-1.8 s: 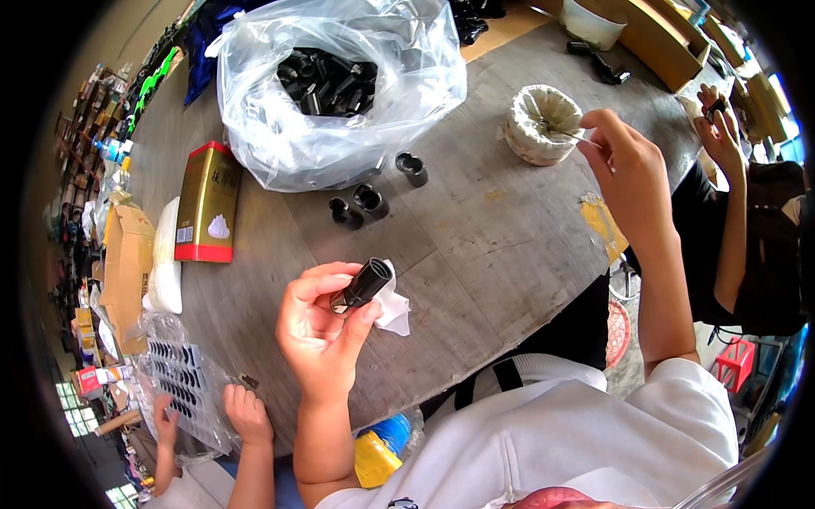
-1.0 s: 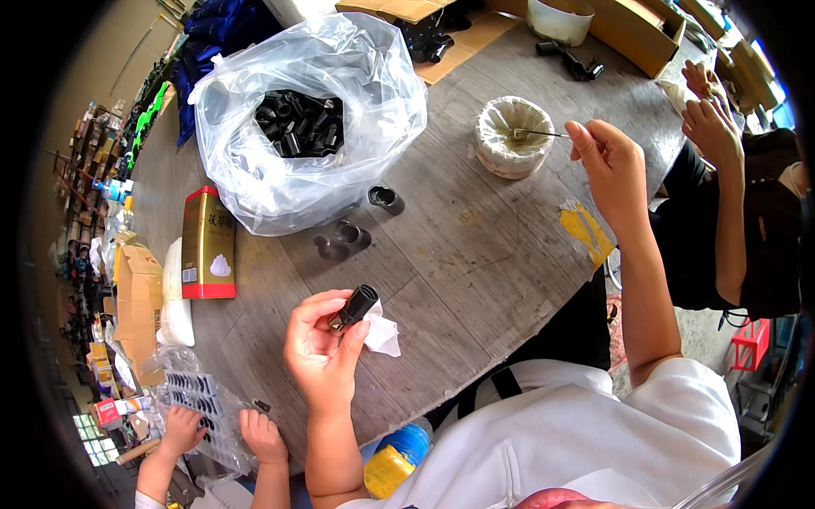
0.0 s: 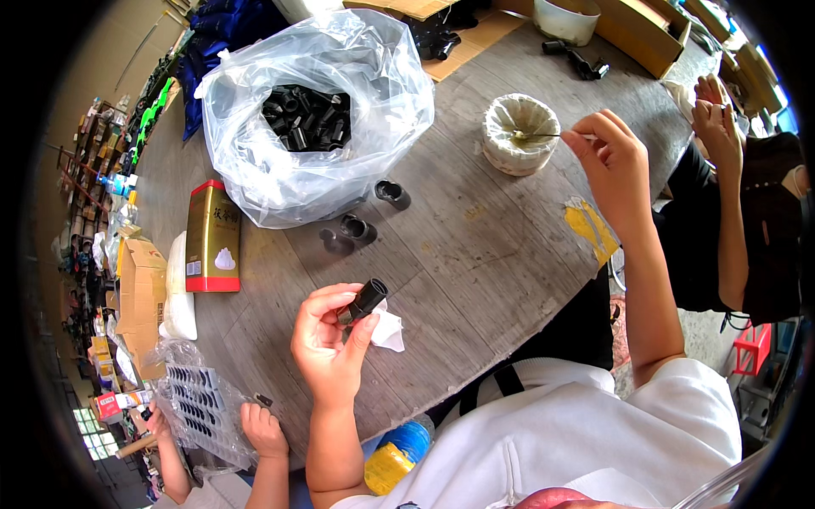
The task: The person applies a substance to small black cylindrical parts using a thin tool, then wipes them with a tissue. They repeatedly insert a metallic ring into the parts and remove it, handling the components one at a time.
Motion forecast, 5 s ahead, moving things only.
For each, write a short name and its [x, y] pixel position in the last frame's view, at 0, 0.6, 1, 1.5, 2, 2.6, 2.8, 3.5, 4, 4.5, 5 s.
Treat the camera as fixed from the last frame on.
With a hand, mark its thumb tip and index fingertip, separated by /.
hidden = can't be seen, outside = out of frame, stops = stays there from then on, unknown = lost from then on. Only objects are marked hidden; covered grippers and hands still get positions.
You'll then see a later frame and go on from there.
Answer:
black cylindrical part with metallic tip: [364, 300] [366, 303] [360, 301] [365, 305] [369, 305] [369, 303] [368, 301] [352, 304] [354, 304] [352, 307] [349, 313]
thin metal applicator tool: [542, 135] [552, 136] [556, 128] [542, 140] [545, 135] [551, 141] [550, 129] [554, 122] [563, 105] [443, 288] [413, 304]
left hand: [375, 318]/[348, 298] [377, 320]/[350, 298] [366, 320]/[344, 297] [377, 325]/[351, 301] [380, 326]/[353, 299] [379, 324]/[354, 298] [377, 323]/[353, 298] [348, 326]/[341, 295] [344, 330]/[343, 297] [339, 333]/[343, 300] [336, 335]/[342, 305]
right hand: [567, 133]/[581, 142] [572, 122]/[580, 151] [585, 125]/[583, 149] [561, 140]/[570, 140] [566, 134]/[580, 138] [572, 126]/[573, 158] [580, 126]/[577, 149] [583, 123]/[578, 143] [591, 111]/[581, 135] [470, 293]/[478, 278] [434, 312]/[441, 301]

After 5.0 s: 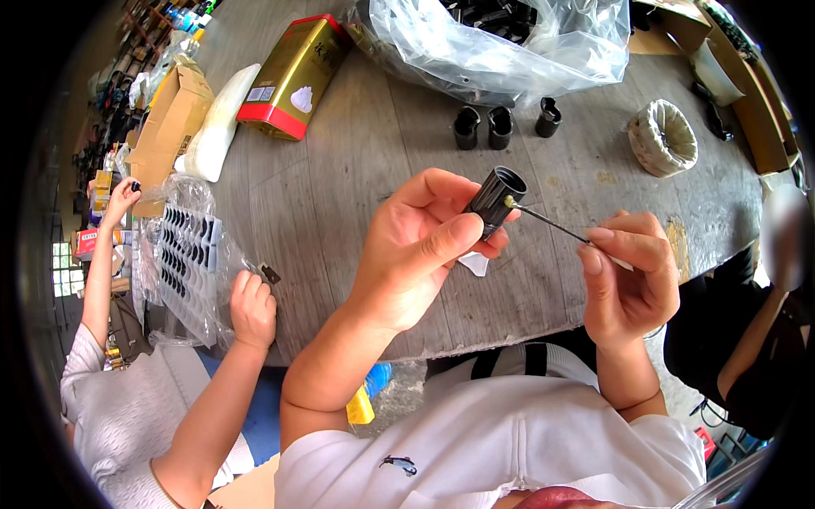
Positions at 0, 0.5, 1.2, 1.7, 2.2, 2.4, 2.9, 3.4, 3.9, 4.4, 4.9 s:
black cylindrical part with metallic tip: [493, 202] [487, 202] [473, 188] [477, 203] [470, 207] [475, 206] [478, 204] [477, 192] [481, 193] [481, 188] [486, 195]
thin metal applicator tool: [562, 228] [564, 223] [558, 213] [564, 230] [541, 217] [545, 221] [549, 224] [552, 226] [539, 218] [535, 215] [551, 219]
left hand: [472, 221]/[478, 191] [435, 193]/[472, 179] [459, 216]/[452, 173] [469, 222]/[459, 209] [472, 228]/[446, 211] [484, 228]/[450, 208] [487, 240]/[445, 201] [479, 229]/[451, 189] [482, 227]/[460, 189] [463, 208]/[465, 187] [487, 223]/[461, 192]
right hand: [576, 247]/[600, 238] [580, 243]/[597, 234] [579, 236]/[594, 229] [580, 249]/[598, 243] [568, 243]/[582, 242] [570, 246]/[583, 245] [569, 248]/[577, 252] [573, 249]/[577, 255] [571, 235]/[566, 256] [560, 238]/[563, 250] [572, 240]/[590, 243]

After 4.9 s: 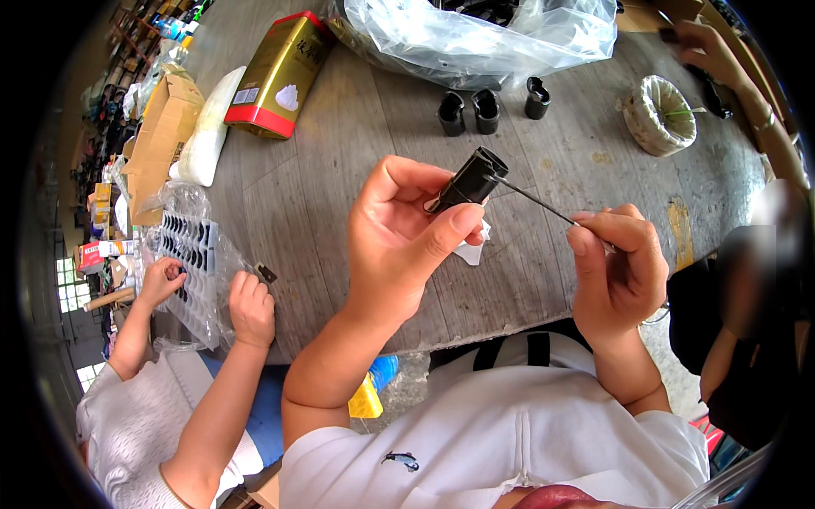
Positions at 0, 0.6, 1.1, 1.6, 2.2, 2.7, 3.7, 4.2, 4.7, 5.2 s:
black cylindrical part with metallic tip: [470, 182] [472, 184] [480, 184] [471, 181] [430, 167] [437, 173] [389, 143] [369, 131] [312, 110] [327, 114]
thin metal applicator tool: [541, 204] [525, 201] [519, 205] [566, 203] [680, 138] [686, 144] stops
short black cylindrical cap: hidden hidden hidden hidden hidden hidden hidden [661, 27] [399, 190] [405, 195]
left hand: [472, 211]/[445, 180] [464, 216]/[451, 184] [452, 200]/[458, 185] [441, 186]/[454, 181] [405, 183]/[408, 165] [417, 185]/[417, 170] [367, 165]/[371, 146] [348, 155]/[354, 141] [297, 128]/[310, 123] [318, 129]/[325, 122]
right hand: [566, 225]/[584, 228] [548, 223]/[551, 235] [543, 212]/[533, 242] [602, 215]/[601, 226] [688, 138]/[694, 142] [629, 25]/outside [615, 16]/[604, 5] [655, 32]/[652, 16] [419, 202]/[401, 180] [429, 216]/[403, 179]

